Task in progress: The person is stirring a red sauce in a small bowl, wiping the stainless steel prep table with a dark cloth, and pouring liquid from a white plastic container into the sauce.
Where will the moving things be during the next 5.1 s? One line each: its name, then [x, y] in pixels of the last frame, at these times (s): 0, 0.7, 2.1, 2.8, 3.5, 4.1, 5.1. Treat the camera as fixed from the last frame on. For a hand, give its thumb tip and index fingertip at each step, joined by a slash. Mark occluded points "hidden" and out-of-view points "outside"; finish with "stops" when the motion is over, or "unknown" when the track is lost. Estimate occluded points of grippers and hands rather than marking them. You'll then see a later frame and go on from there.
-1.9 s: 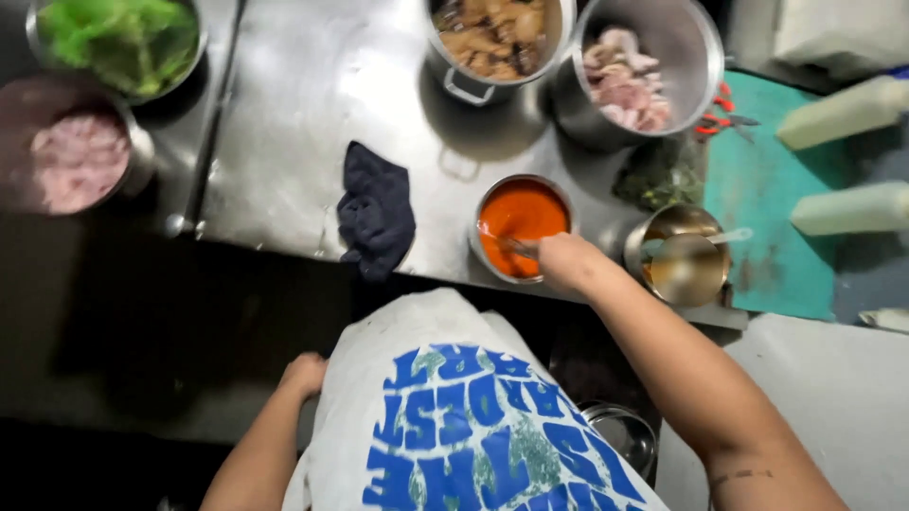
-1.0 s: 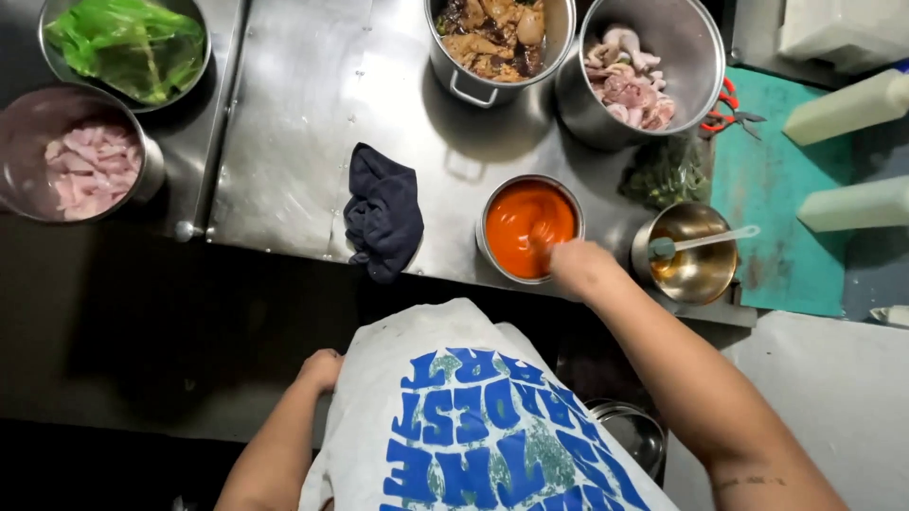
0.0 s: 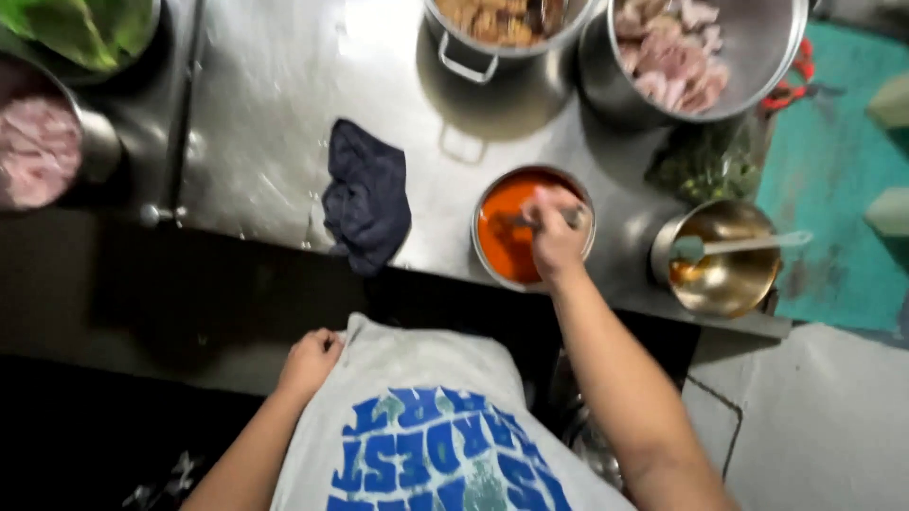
metal whisk: [537, 220] [593, 219] [552, 235] [560, 247] [556, 253] [569, 242] [569, 238]
left hand: [338, 340]/[336, 340] [485, 254]/[485, 279] [487, 256]/[497, 272] [492, 269]/[491, 270] [495, 270]/[495, 269] [489, 268]/[491, 267] [485, 268]/[487, 268]
right hand: [537, 188]/[535, 216] [573, 196]/[578, 224] [576, 259]/[563, 226] [575, 268]/[565, 244] [566, 268]/[555, 246] [578, 262]/[575, 260] [579, 257]/[563, 235]

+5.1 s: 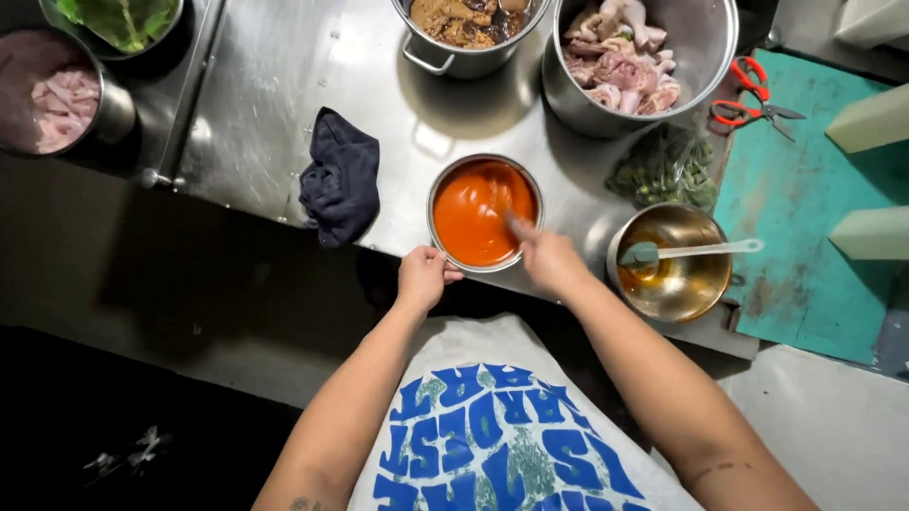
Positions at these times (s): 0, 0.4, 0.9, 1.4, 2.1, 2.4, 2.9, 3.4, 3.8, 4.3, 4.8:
metal whisk: [517, 227] [500, 239] [496, 245] [510, 241] [467, 240] [471, 247] [475, 244] [499, 230] [473, 248] [507, 204] [515, 209]
left hand: [438, 252]/[443, 255] [439, 251]/[442, 254] [438, 252]/[441, 255] [438, 252]/[443, 256] [447, 253]/[451, 256] [444, 254]/[449, 256] [444, 252]/[448, 254] [444, 255]/[450, 256] [446, 257]/[450, 258] [446, 257]/[447, 261] [362, 217]/[332, 196]
right hand: [523, 245]/[512, 226] [512, 253]/[504, 241] [505, 260]/[491, 240] [517, 254]/[516, 252] [479, 257]/[465, 235] [474, 251]/[477, 243] [485, 264]/[483, 245] [501, 250]/[507, 236] [482, 261]/[476, 243] [532, 228]/[517, 199] [538, 241]/[527, 212]

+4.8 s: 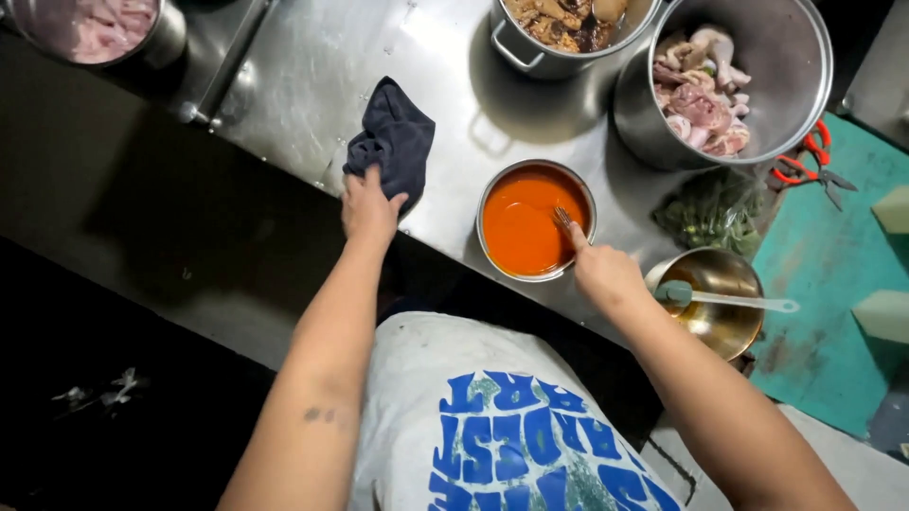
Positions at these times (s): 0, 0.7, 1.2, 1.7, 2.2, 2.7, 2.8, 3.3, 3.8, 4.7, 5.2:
metal whisk: [565, 221] [562, 223] [542, 260] [535, 221] [501, 229] [496, 236] [511, 208] [496, 206] [500, 208] [519, 221] [530, 205]
dark cloth: [392, 145] [443, 206] [414, 167] [362, 136] [358, 132] [360, 134] [361, 135] [361, 135] [361, 133] stops
left hand: [402, 197]/[375, 169] [472, 263]/[461, 249] [441, 199]/[427, 187] [368, 150]/[356, 159] [353, 143]/[350, 152] [361, 141]/[355, 152] [360, 140]/[354, 151] [361, 140]/[357, 148] [360, 139]/[356, 147] [360, 139]/[353, 147] [356, 136]/[347, 145]
right hand: [583, 259]/[574, 227] [578, 260]/[568, 227] [553, 296]/[541, 260] [553, 258]/[546, 229] [509, 253]/[508, 243] [496, 260]/[498, 252] [520, 241]/[522, 225] [504, 230]/[497, 215] [503, 234]/[509, 227] [513, 248]/[511, 251] [528, 224]/[523, 237]

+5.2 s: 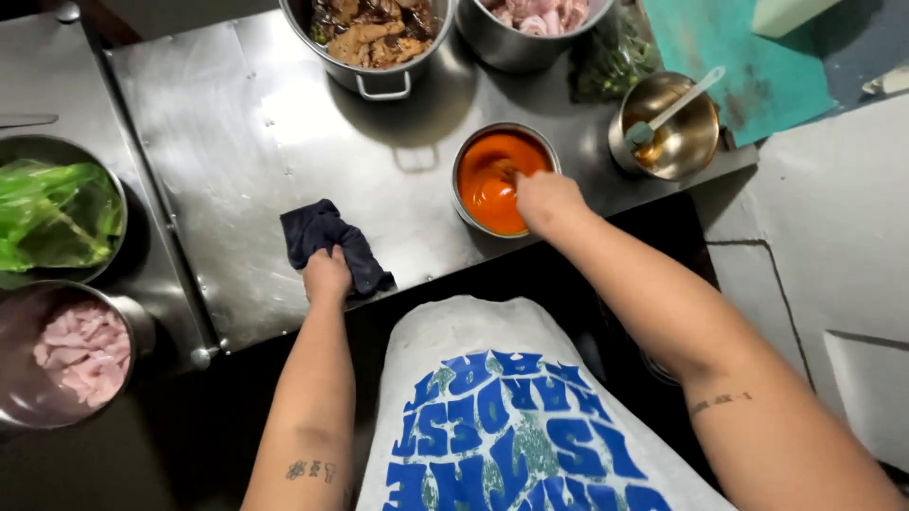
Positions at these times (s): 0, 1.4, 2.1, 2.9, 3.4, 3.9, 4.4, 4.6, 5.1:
metal whisk: [516, 177] [522, 193] [518, 179] [528, 196] [527, 188] [534, 190] [555, 190] [552, 167] [552, 167]
white squeeze bottle: [788, 11] [788, 11] [788, 11] [788, 11] [788, 11] [788, 11] [788, 11] [788, 11] outside
left hand: [337, 249]/[334, 261] [334, 248]/[332, 257] [333, 248]/[329, 260] [349, 306]/[332, 290] [343, 330]/[333, 316] [358, 337]/[349, 322] [393, 324]/[377, 312] [403, 319]/[388, 307] [433, 350]/[412, 343]
right hand: [528, 190]/[530, 202] [529, 211]/[527, 220] [529, 197]/[522, 192] [538, 219]/[536, 224] [542, 211]/[531, 194] [550, 213]/[541, 188] [582, 201]/[577, 166] [705, 99]/[704, 83] outside

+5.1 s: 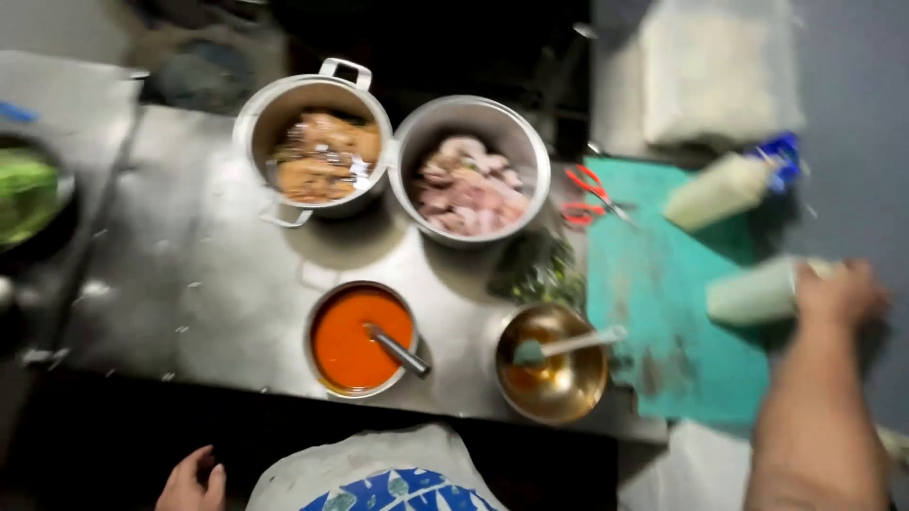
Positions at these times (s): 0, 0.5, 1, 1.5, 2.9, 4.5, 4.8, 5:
white squeeze bottle: [760, 291] [729, 304] [427, 286] [123, 394] [72, 406] [180, 314] stops
yellowish squeeze bottle: [714, 194] [714, 194] [714, 194] [714, 194] [714, 194] [721, 200] [691, 200] [626, 224]
cream nozzle cap: [824, 273] [722, 288] [516, 318] [155, 375] [112, 389] [313, 269] stops
white nozzle cap with tether: [767, 169] [767, 169] hidden hidden hidden hidden [731, 182] [701, 229]
left hand: [218, 468]/[210, 448] [211, 444]/[208, 425] [304, 384]/[264, 305] [146, 427]/[146, 354] [88, 440]/[102, 363] unknown
right hand: [802, 265]/[846, 264] [734, 306]/[759, 285] [490, 325]/[513, 281] [147, 386]/[179, 350] [96, 399]/[111, 367] [739, 178]/[772, 179] [709, 196]/[738, 178] [671, 240]/[702, 210]

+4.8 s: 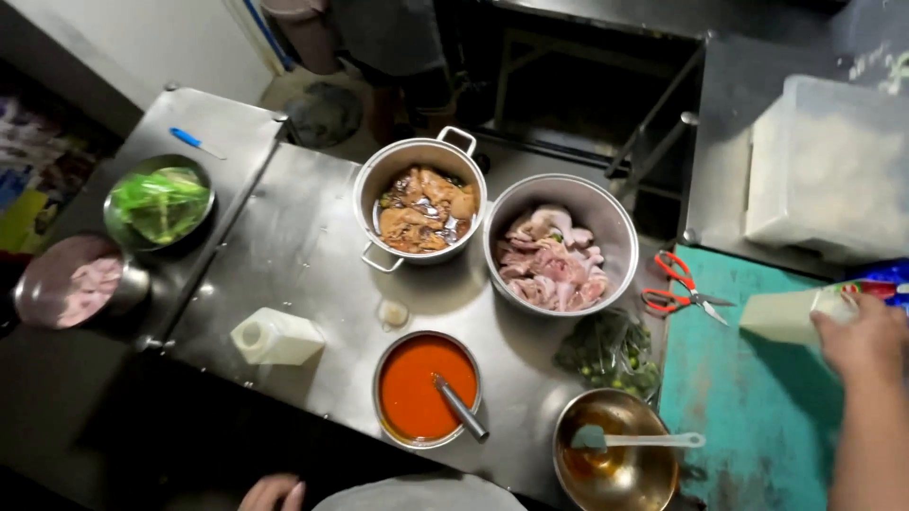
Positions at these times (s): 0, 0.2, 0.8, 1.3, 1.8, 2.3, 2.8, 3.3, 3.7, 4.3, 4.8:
white squeeze bottle: [278, 338] [278, 338] [278, 338] [278, 338] [278, 338] [278, 338] [278, 338] [278, 338] [278, 338] [259, 332] [260, 328]
yellowish squeeze bottle: [793, 315] [722, 338] outside outside outside [382, 458] [296, 486] [347, 445] [542, 409] outside outside
white nozzle cap with tether: [844, 305] [815, 361] [529, 509] outside outside [779, 478] [777, 502] outside stops
right hand: [816, 315]/[853, 301] [774, 367]/[815, 342] outside/[495, 508] outside outside [749, 473]/[790, 464] [761, 498]/[823, 502] outside/[563, 447] outside/[598, 469] outside outside

